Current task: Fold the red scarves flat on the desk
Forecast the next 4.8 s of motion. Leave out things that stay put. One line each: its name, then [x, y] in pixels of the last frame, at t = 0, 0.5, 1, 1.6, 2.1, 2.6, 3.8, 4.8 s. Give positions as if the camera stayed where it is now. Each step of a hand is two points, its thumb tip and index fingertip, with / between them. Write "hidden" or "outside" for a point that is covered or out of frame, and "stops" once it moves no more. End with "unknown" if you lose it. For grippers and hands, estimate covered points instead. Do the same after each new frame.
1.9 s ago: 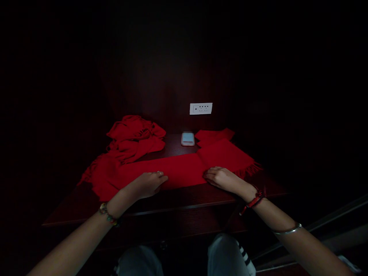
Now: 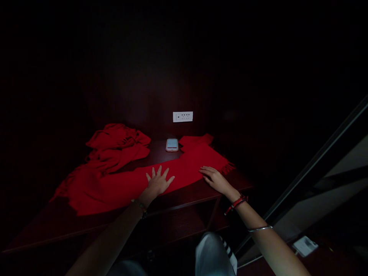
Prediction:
left hand: [175, 178]/[169, 169] [178, 178]/[177, 171] [179, 185]/[181, 181] [179, 186]/[179, 185] [176, 177]/[172, 169] [175, 176]/[167, 168] [169, 168]/[160, 163] [155, 187]/[164, 183]
right hand: [205, 177]/[199, 172] [205, 176]/[200, 174] [206, 174]/[202, 172] [207, 178]/[205, 176] [190, 167]/[188, 159] [182, 166]/[182, 157] [195, 159]/[197, 153] [185, 183]/[183, 182]

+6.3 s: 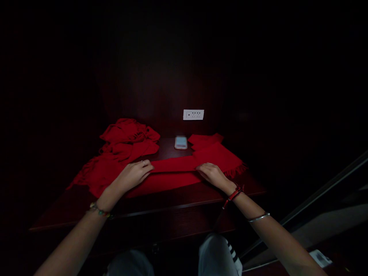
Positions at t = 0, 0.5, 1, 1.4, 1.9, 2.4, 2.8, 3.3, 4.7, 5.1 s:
left hand: [150, 173]/[152, 173] [150, 192]/[158, 190] [171, 166]/[170, 161] [169, 168]/[164, 162] [169, 168]/[164, 162] [169, 168]/[164, 162] [169, 167]/[165, 161] [169, 167]/[165, 161] [106, 161]/[101, 161] [117, 154]/[118, 154]
right hand: [199, 173]/[196, 172] [200, 183]/[195, 183] [178, 176]/[176, 166] [176, 169]/[178, 161] [190, 162]/[192, 156] [182, 170]/[181, 161] [195, 161]/[195, 154] [213, 152]/[216, 148] [178, 172]/[177, 164] [175, 169]/[174, 162]

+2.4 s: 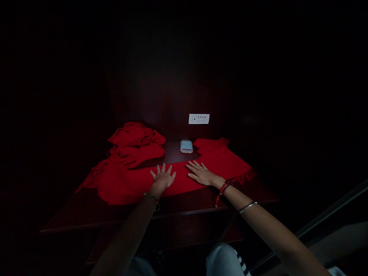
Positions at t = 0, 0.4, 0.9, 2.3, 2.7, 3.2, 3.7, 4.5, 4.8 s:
left hand: [176, 172]/[171, 166] [176, 171]/[172, 165] [176, 171]/[172, 164] [116, 163]/[110, 164] [126, 157]/[126, 157] [125, 169]/[126, 164] [110, 161]/[112, 156] [97, 193]/[106, 181] [143, 194]/[145, 174]
right hand: [190, 174]/[188, 165] [202, 165]/[202, 158] [220, 157]/[223, 152] [185, 176]/[184, 168] [182, 173]/[180, 166] [154, 157]/[155, 161] [156, 157]/[154, 153] [173, 182]/[171, 175] [174, 182]/[172, 176]

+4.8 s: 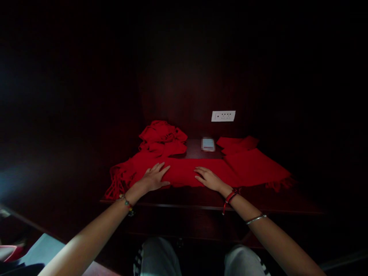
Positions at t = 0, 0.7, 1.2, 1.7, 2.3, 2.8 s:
left hand: [168, 184]/[169, 167] [176, 182]/[177, 166] [174, 183]/[177, 178] [170, 180]/[173, 178] [168, 183]/[172, 179] [163, 170]/[164, 161]
right hand: [196, 177]/[193, 171] [197, 178]/[194, 171] [200, 186]/[198, 185] [202, 183]/[199, 183] [204, 186]/[201, 187] [204, 188]/[200, 188]

